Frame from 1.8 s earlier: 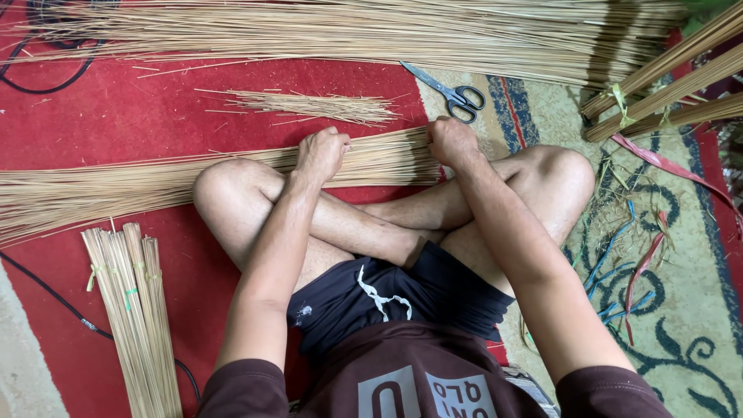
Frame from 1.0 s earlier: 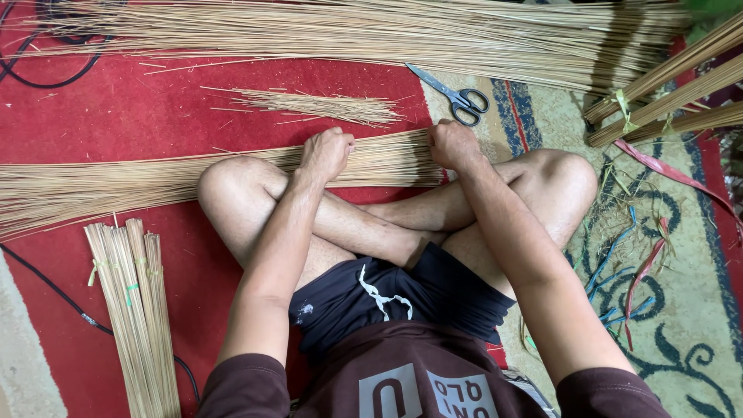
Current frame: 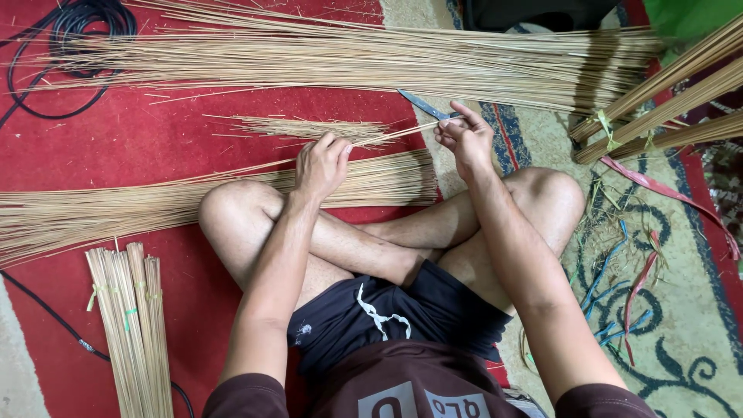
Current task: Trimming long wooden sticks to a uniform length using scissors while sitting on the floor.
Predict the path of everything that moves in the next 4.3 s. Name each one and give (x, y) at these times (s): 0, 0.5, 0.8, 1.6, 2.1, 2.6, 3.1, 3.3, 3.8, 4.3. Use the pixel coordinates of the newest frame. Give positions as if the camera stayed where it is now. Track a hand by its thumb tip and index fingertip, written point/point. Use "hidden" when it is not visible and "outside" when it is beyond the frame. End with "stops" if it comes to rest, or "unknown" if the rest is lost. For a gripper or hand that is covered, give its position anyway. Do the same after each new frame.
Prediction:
pair of long thin sticks: (279, 163) (281, 162) (281, 162) (279, 163) (219, 144) (236, 142) (257, 140) (292, 135) (410, 149) (425, 179)
left hand: (348, 148)/(349, 148) (347, 148)/(347, 149) (346, 149)/(347, 150) (345, 149)/(348, 149) (357, 161)/(357, 160) (344, 145)/(341, 143) (338, 143)/(334, 139) (341, 132)/(337, 135) (360, 148)/(358, 148) (394, 173)/(392, 172)
right hand: (446, 123)/(455, 105) (449, 117)/(456, 102) (446, 117)/(457, 100) (447, 118)/(451, 106) (391, 160)/(388, 137) (424, 151)/(422, 148) (422, 146)/(422, 145) (448, 139)/(451, 134) (495, 163)/(500, 158) (444, 189)/(450, 185)

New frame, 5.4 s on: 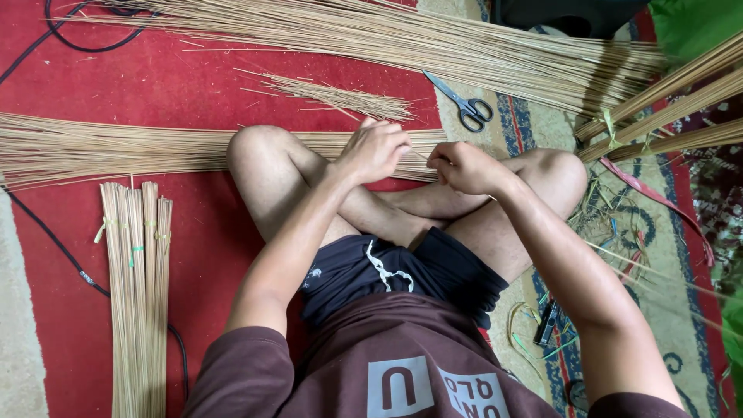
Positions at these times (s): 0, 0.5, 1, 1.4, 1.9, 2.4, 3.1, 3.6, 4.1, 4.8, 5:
black-handled scissors: (462, 104) (462, 104) (462, 104) (452, 86) (452, 92) (413, 58) (379, 65) (375, 64) (378, 67) (432, 71) (438, 80)
pair of long thin sticks: (499, 200) (471, 197) (462, 178) (432, 171) (427, 168) (429, 168) (426, 169) (426, 171) (440, 190) (459, 209) (458, 208)
left hand: (404, 150)/(404, 151) (393, 130)/(396, 134) (365, 91)/(371, 84) (355, 99)/(361, 91) (368, 104)/(372, 101) (377, 109)/(381, 103) (382, 112)/(388, 107) (383, 113)/(389, 109) (384, 116)/(392, 113) (374, 109)/(380, 106) (372, 107)/(378, 103)
right hand: (436, 166)/(435, 174) (412, 142)/(405, 148) (411, 127)/(404, 135) (451, 101)/(464, 98) (464, 115)/(478, 105) (424, 85)/(449, 77) (401, 95)/(424, 82) (402, 99)/(424, 85) (404, 105)/(428, 90) (456, 99)/(461, 92) (465, 109)/(469, 101)

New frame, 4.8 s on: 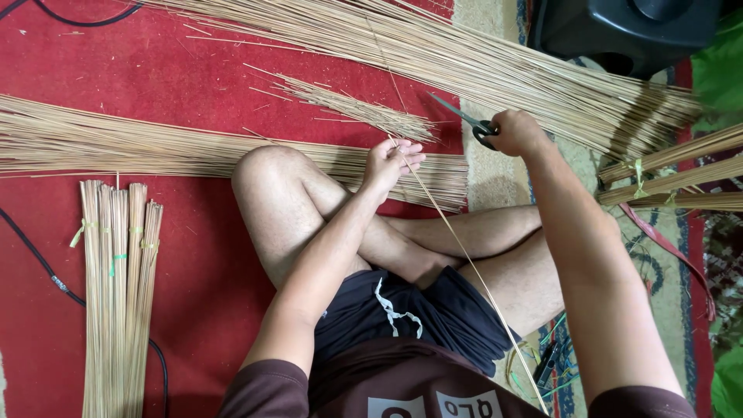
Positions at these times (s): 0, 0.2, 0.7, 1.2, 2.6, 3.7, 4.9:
black-handled scissors: (475, 124) (475, 129) (487, 137) stops
pair of long thin sticks: (476, 269) (476, 270) (471, 263) (451, 224) (375, 116) (277, 58) (251, 102)
left hand: (400, 147)/(407, 142) (399, 145)/(406, 140) (379, 122)/(384, 114) (372, 118)/(382, 111) (420, 152)/(436, 143) (375, 119)/(395, 107) (409, 154)/(403, 138)
right hand: (487, 142)/(493, 133) (491, 150)/(497, 140) (424, 181)/(417, 189) (425, 183)/(419, 195) (435, 177)/(431, 192) (435, 176)/(431, 190) (464, 172)/(462, 186)

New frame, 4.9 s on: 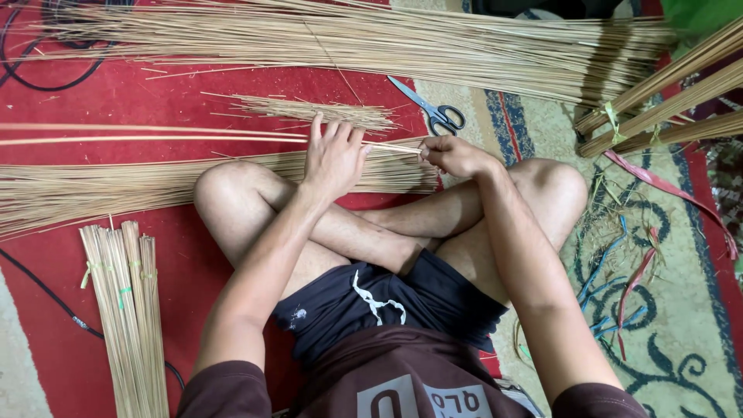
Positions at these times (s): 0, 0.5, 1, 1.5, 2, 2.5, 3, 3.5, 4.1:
pair of long thin sticks: (209, 135) (220, 150) hidden hidden hidden hidden hidden hidden hidden
left hand: (367, 147)/(359, 134) (355, 149)/(358, 144) (352, 160)/(356, 166) (350, 162)/(352, 160) (348, 164)/(348, 163) (350, 153)/(345, 142) (350, 157)/(343, 149) (352, 157)/(344, 150) (359, 198)/(350, 141)
right hand: (426, 152)/(428, 165) (431, 148)/(428, 145) (435, 160)/(432, 154) (438, 156)/(433, 151) (437, 159)/(434, 157) (440, 147)/(438, 145) (442, 164)/(447, 163) (441, 158)/(443, 162) (406, 197)/(409, 133)

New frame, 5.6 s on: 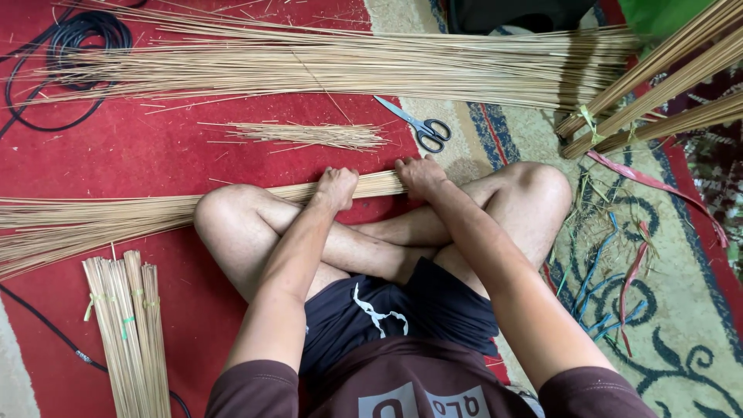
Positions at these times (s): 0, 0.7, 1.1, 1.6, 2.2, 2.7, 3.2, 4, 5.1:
untied bundle of long sticks: (207, 206) (207, 206) (207, 206) (207, 206) (207, 206) (207, 206) (207, 206) (218, 192) (220, 192)
right hand: (414, 187)/(403, 168) (416, 185)/(404, 165) (418, 182)/(408, 165) (416, 184)/(408, 165) (416, 184)/(408, 165) (414, 184)/(407, 167) (414, 184)/(408, 168) (465, 106)/(419, 126) (461, 105)/(423, 126)

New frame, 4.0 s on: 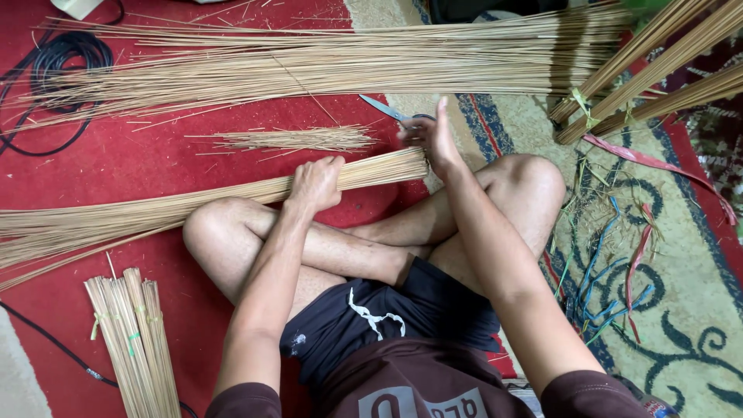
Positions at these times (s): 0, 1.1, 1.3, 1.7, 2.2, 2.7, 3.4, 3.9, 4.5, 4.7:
left hand: (332, 187)/(335, 170) (332, 185)/(337, 167) (331, 185)/(336, 167) (334, 193)/(340, 175) (334, 195)/(340, 178) (335, 196)/(341, 170) (337, 203)/(340, 173) (331, 204)/(343, 162) stops
right hand: (447, 100)/(403, 123) (443, 99)/(407, 123) (414, 114)/(389, 145) (379, 209)/(381, 166) (390, 187)/(383, 168) (390, 186)/(387, 166) (412, 120)/(424, 139) (422, 116)/(429, 139) (410, 123)/(426, 144) (407, 126)/(423, 148)

